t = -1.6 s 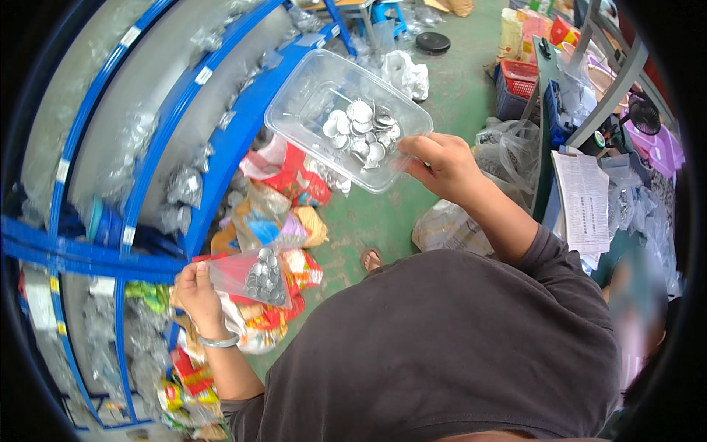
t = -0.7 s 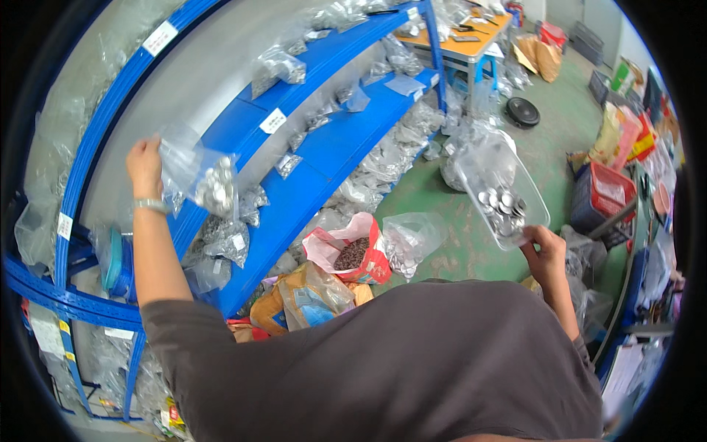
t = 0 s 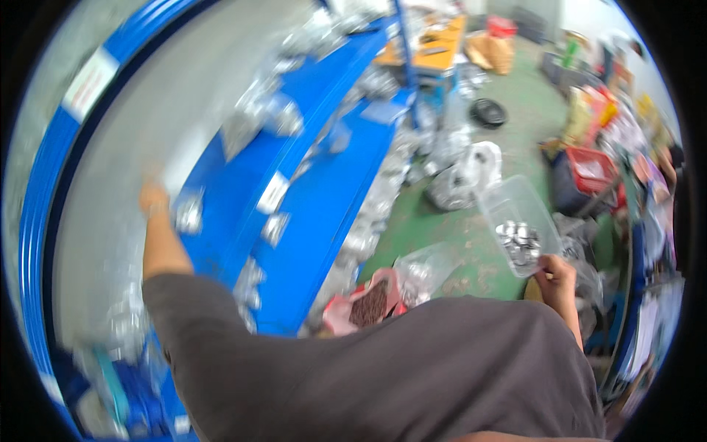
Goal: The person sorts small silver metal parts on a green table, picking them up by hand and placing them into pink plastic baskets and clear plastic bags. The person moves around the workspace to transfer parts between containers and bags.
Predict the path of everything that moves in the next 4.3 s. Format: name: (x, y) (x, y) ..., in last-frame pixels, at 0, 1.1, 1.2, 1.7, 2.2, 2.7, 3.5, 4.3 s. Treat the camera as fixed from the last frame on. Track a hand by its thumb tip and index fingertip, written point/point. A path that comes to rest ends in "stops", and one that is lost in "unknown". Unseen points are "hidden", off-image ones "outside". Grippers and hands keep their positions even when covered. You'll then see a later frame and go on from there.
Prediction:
clear plastic tub of silver discs: (518, 224) (615, 301) (617, 310) hidden hidden hidden hidden hidden
left hand: (156, 185)/(152, 187) (600, 297)/(604, 256) (604, 310)/(609, 265) unknown
right hand: (537, 271)/(542, 262) (590, 353)/(605, 347) (591, 361)/(606, 356) unknown

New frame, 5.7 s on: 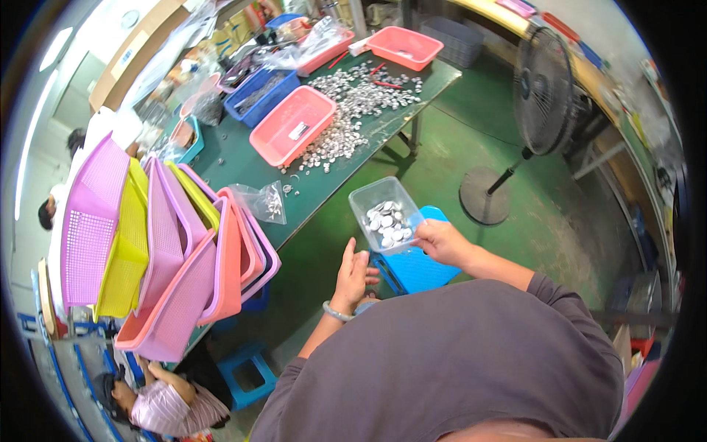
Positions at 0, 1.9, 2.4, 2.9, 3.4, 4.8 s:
clear bag with a few small metal parts: (262, 202) (262, 202) (264, 201) (288, 237) outside hidden
left hand: (363, 256)/(355, 242) (284, 164)/(286, 169) (253, 206)/(249, 213) (260, 259)/(257, 261) outside (327, 342)/(320, 344)
right hand: (414, 244)/(417, 240) (325, 98)/(312, 80) (364, 126)/(349, 116) (364, 199)/(355, 203) (354, 278)/(351, 283) (356, 223)/(348, 224)

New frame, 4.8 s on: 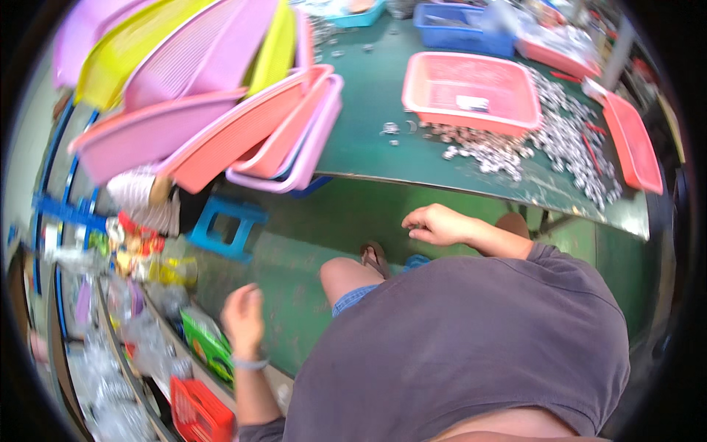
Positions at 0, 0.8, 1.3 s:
pink plastic basket with white label: (472, 94) (508, 69) (560, 134)
left hand: (253, 294)/(249, 286) (371, 129)/(368, 124) (394, 116)/(390, 116)
right hand: (414, 236)/(407, 227) (561, 118)/(560, 111) (596, 205)/(598, 200)

